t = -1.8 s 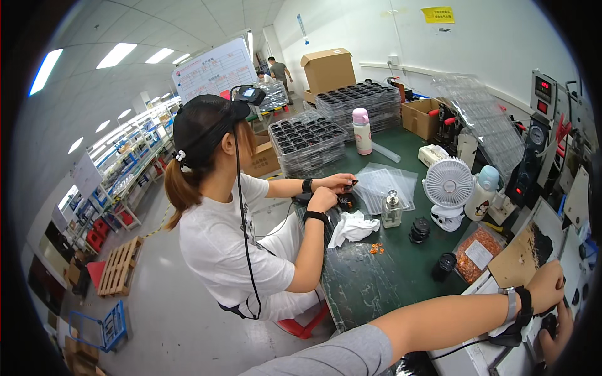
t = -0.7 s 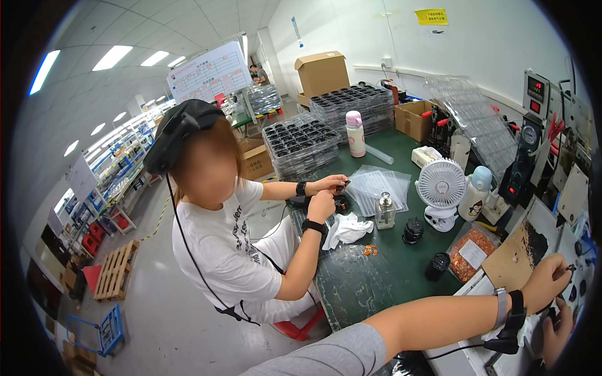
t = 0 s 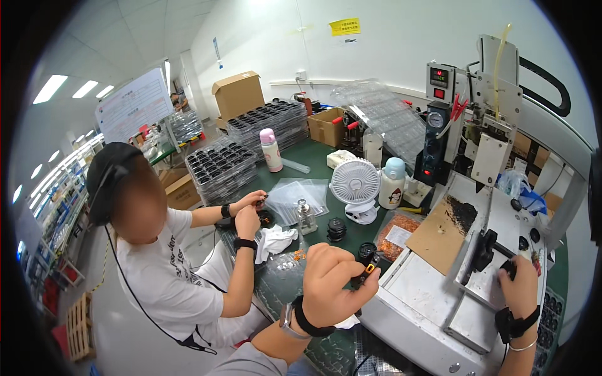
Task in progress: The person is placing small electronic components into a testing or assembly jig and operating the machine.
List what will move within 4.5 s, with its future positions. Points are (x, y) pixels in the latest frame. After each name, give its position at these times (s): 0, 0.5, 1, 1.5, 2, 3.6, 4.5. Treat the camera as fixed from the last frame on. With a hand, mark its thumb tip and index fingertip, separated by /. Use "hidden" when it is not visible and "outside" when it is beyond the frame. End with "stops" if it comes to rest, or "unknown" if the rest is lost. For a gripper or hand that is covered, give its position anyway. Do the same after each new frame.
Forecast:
glue-stained cardboard sheet: (442, 233) (442, 233) (442, 233) (442, 233) (442, 233) (442, 233) (442, 215)
round black plastic component: (367, 271) (351, 281) (298, 282) (304, 295) hidden (300, 294) (300, 294)
round black plastic component: (508, 270) (512, 278) hidden hidden hidden (480, 249) hidden
left hand: (372, 273)/(361, 274) (351, 281)/(339, 283) (299, 289)/(294, 284) (320, 304)/(313, 289) (337, 329)/(332, 307) (484, 273)/(494, 229) (491, 255)/(493, 219)
right hand: (504, 275)/(514, 263) (513, 270)/(514, 265) (495, 234)/(496, 236) (485, 238)/(484, 240) (488, 237)/(486, 239) (495, 250)/(488, 245) unknown

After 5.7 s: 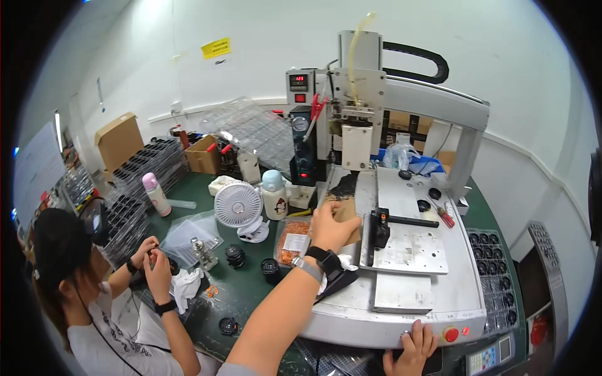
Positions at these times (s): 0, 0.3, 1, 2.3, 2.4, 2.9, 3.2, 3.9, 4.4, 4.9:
glue-stained cardboard sheet: (344, 199) (348, 200) (348, 201) (350, 199) (349, 200) (340, 214) (334, 217) (345, 220) (345, 221) (356, 222)
left hand: (357, 220)/(338, 206) (358, 218)/(339, 206) (356, 214)/(341, 207) (351, 209)/(335, 203) (350, 208)/(330, 197) (345, 246)/(332, 215) (347, 252)/(330, 221) (341, 245)/(326, 217) (330, 236)/(321, 213) (336, 227)/(332, 209)
right hand: (392, 353)/(407, 335) (391, 354)/(405, 337) (391, 353)/(406, 336) (450, 354)/(467, 334) (453, 357)/(467, 334) (509, 313)/(509, 314) (509, 321)/(515, 313) (506, 304)/(510, 295) (504, 283)/(504, 281) (498, 252)/(500, 250)

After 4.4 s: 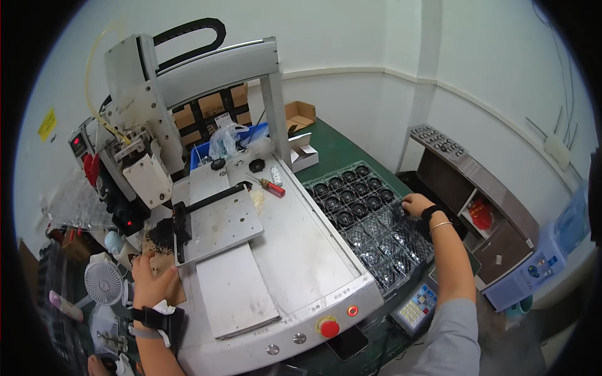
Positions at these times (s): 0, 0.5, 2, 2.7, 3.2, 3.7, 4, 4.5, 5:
glue-stained cardboard sheet: (163, 256) (156, 260) (110, 285) stops
round black plastic component: (181, 216) (181, 216) (181, 216) (183, 245) (133, 272) (128, 283) (134, 322) (147, 362) outside
round black plastic component: hidden hidden (213, 210) (215, 255) (201, 239) (189, 224) (182, 215) stops
round black plastic component: hidden hidden hidden hidden (235, 256) (235, 256) (235, 256) (235, 256) (263, 240)
left hand: (170, 272)/(152, 254) (164, 264)/(150, 249) (185, 264)/(174, 253) (188, 242)/(186, 245) (151, 274)/(140, 279) (147, 286)/(134, 291) (121, 331)/(118, 335) outside/(152, 373) (218, 281)/(225, 278)
right hand: (403, 204)/(403, 201) (368, 185)/(372, 181) (209, 210)/(216, 212) (210, 247)/(202, 244) (189, 231)/(193, 230) (168, 241)/(171, 222) (142, 157)/(140, 157) (363, 300)/(366, 270) (299, 238)/(296, 217)

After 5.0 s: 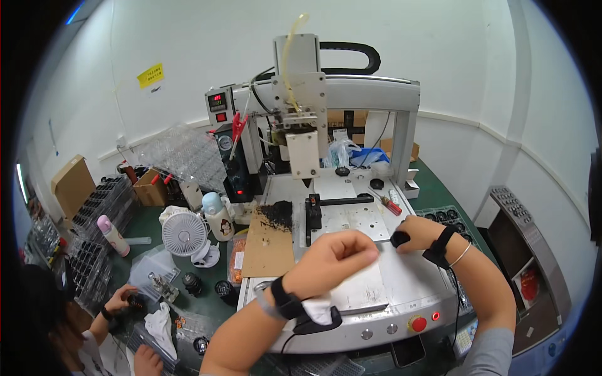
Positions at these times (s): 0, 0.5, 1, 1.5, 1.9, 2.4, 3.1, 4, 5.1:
round black plastic component: (314, 205) (314, 205) (314, 205) (314, 205) (314, 205) (314, 205) (314, 205) (314, 205) (300, 214)
round black plastic component: (400, 239) (360, 191) (359, 199) (358, 200) (359, 200) (356, 206) (365, 206) (340, 241) hidden
left hand: (375, 256)/(376, 256) (346, 249)/(347, 253) (361, 276)/(358, 273) (363, 278)/(359, 277) (364, 279)/(360, 277) (364, 276)/(360, 273) (375, 262)/(370, 261) (300, 213)/(295, 221) (311, 217)/(303, 219)
right hand: (401, 253)/(400, 236) (366, 183)/(361, 197) (364, 193)/(359, 202) (363, 193)/(358, 202) (363, 194)/(358, 201) (365, 195)/(362, 200) (367, 191)/(369, 196) (345, 246)/(338, 225) (323, 211)/(326, 207)

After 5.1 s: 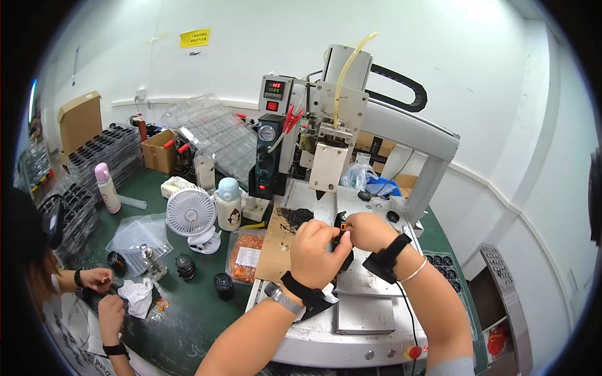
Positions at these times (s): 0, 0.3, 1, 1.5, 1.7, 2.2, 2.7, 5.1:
round black plastic component: (340, 231) (344, 229) hidden hidden hidden hidden (189, 338) (189, 338)
round black plastic component: hidden hidden (419, 263) (419, 263) (419, 263) (408, 263) (374, 231) (370, 234)
left hand: (347, 236)/(338, 235) (348, 235)/(339, 234) (322, 223)/(317, 228) (212, 300)/(208, 292) (185, 329)/(178, 322) (249, 364)/(245, 343) (382, 303)/(378, 305) unknown
right hand: (348, 230)/(349, 227) (343, 244)/(347, 239) (443, 227)/(444, 207) (412, 346)/(418, 333) (418, 345)/(422, 335) (406, 269)/(415, 258) (380, 221)/(375, 229) (374, 229)/(367, 230)

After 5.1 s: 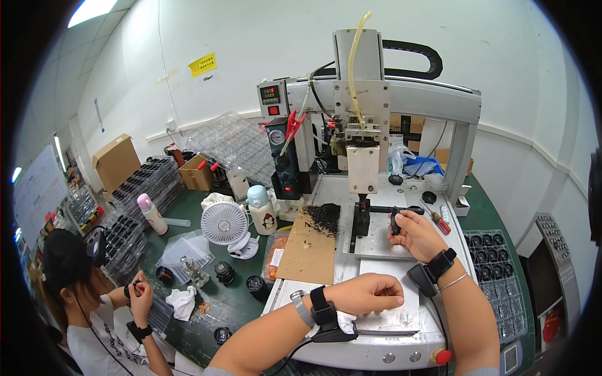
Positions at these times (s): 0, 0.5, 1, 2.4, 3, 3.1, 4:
round black plastic component: (362, 210) (362, 210) (363, 234) (343, 202) (345, 203) (349, 204) (199, 313)
round black plastic component: (395, 222) (395, 225) (387, 252) hidden hidden hidden (364, 229)
right hand: (399, 216)/(393, 218) (397, 220)/(392, 221) (386, 267)/(376, 239) (370, 227)/(374, 227) (369, 227)/(377, 225) (371, 229)/(380, 228) unknown

